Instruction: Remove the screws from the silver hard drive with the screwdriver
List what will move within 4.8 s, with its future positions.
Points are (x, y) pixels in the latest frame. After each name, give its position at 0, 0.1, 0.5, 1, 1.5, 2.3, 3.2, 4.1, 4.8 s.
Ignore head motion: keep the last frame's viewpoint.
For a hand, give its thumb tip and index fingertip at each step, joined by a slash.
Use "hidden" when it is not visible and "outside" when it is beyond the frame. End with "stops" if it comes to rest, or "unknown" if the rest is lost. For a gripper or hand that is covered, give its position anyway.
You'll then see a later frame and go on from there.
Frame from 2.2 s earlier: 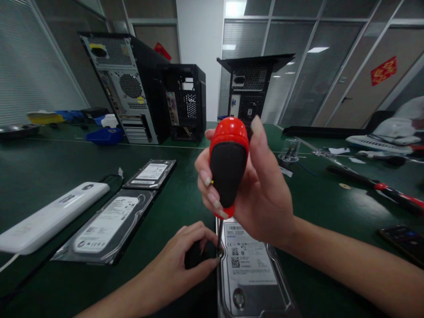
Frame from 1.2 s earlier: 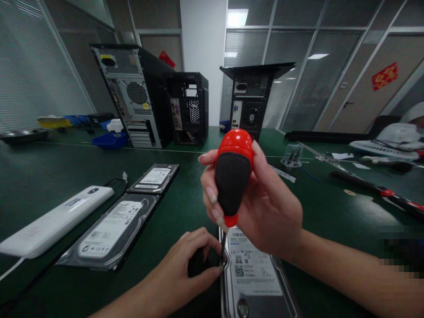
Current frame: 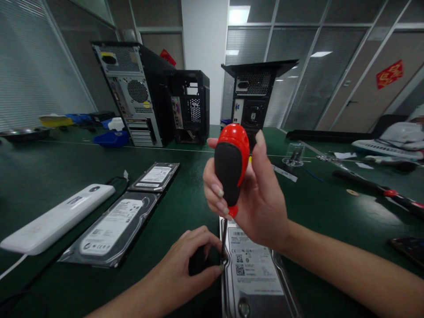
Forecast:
red and black screwdriver: (231, 184) (231, 183) (226, 183) (229, 182) (232, 181) (229, 183) (243, 169) stops
silver hard drive: (256, 275) (256, 275) (256, 275) (256, 275) (256, 275) (257, 272) (258, 245) (257, 237) (257, 237)
left hand: (220, 269)/(221, 259) (220, 270)/(221, 260) (222, 269)/(223, 259) (219, 268)/(221, 258) (221, 267)/(223, 257) outside/(229, 243) (250, 311)/(240, 213) (250, 300)/(237, 214) (245, 302)/(234, 213)
right hand: (253, 136)/(214, 153) (234, 147)/(223, 163) (243, 137)/(197, 151) (239, 143)/(211, 156) (228, 150)/(224, 164) (244, 144)/(202, 162) (244, 136)/(236, 153) (235, 150)/(236, 148) (259, 124)/(227, 139)

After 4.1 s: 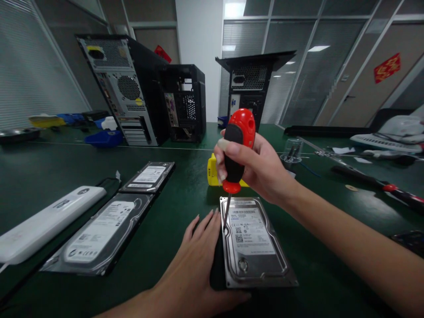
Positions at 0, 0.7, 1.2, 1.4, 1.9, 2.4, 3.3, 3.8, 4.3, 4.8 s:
red and black screwdriver: (235, 166) (233, 164) (232, 164) (231, 164) (235, 168) (226, 167) (235, 166) (236, 164) (233, 163) (237, 165)
left hand: (246, 306)/(232, 215) (241, 307)/(229, 214) (242, 306)/(227, 211) (237, 268)/(228, 220) (227, 239)/(227, 225) (226, 240)/(227, 230) (229, 244)/(225, 227) stops
right hand: (223, 146)/(226, 144) (251, 117)/(216, 134) (246, 122)/(218, 136) (248, 121)/(211, 134) (214, 162)/(222, 141) (221, 145)/(207, 138) (222, 142)/(227, 138) (232, 127)/(227, 136) (243, 120)/(223, 126) (261, 106)/(224, 123)

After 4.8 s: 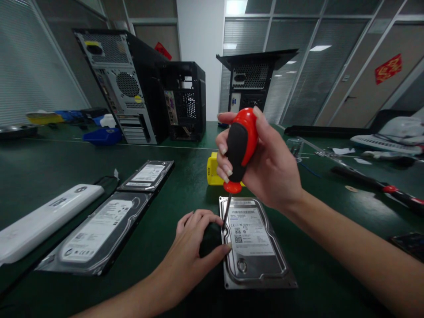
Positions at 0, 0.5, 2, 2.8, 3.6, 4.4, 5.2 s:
red and black screwdriver: (238, 164) (239, 166) (233, 163) (230, 161) stops
left hand: (228, 245)/(224, 228) (228, 245)/(224, 228) (228, 246)/(224, 229) (227, 246)/(224, 232) (227, 245)/(225, 231) (218, 232)/(223, 229) (220, 231)/(223, 229)
right hand: (264, 103)/(225, 121) (238, 132)/(234, 132) (232, 125)/(227, 138) (242, 124)/(215, 131) (231, 133)/(221, 144) (242, 122)/(217, 133) (225, 144)/(222, 138)

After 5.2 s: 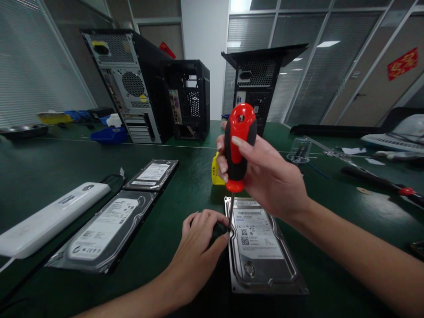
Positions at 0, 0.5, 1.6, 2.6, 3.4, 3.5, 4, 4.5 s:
right hand: (237, 142)/(232, 136) (244, 126)/(242, 141) (299, 85)/(260, 115) (276, 102)/(249, 122) (273, 104)/(248, 124) (276, 100)/(247, 123) (269, 115)/(242, 114) (249, 131)/(253, 128)

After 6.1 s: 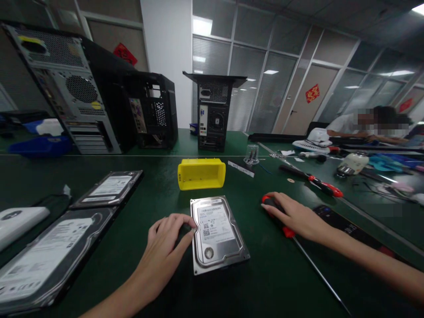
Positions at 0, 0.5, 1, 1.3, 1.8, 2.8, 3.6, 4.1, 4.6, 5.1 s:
red and black screwdriver: (288, 231) (287, 230) (287, 230) (284, 231) (225, 167) (198, 163) (195, 164) (188, 166) (186, 163) (175, 163)

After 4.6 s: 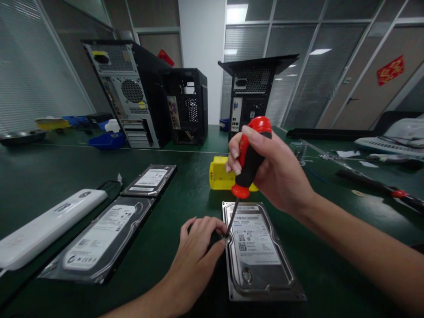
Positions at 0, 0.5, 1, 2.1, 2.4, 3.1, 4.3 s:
red and black screwdriver: (248, 169) hidden hidden (239, 174) hidden hidden hidden
right hand: (243, 130)/(245, 132) (243, 122)/(233, 146) (250, 119)/(234, 141) (277, 109)/(215, 139) (261, 109)/(225, 137) (266, 107)/(224, 143) (251, 119)/(251, 159)

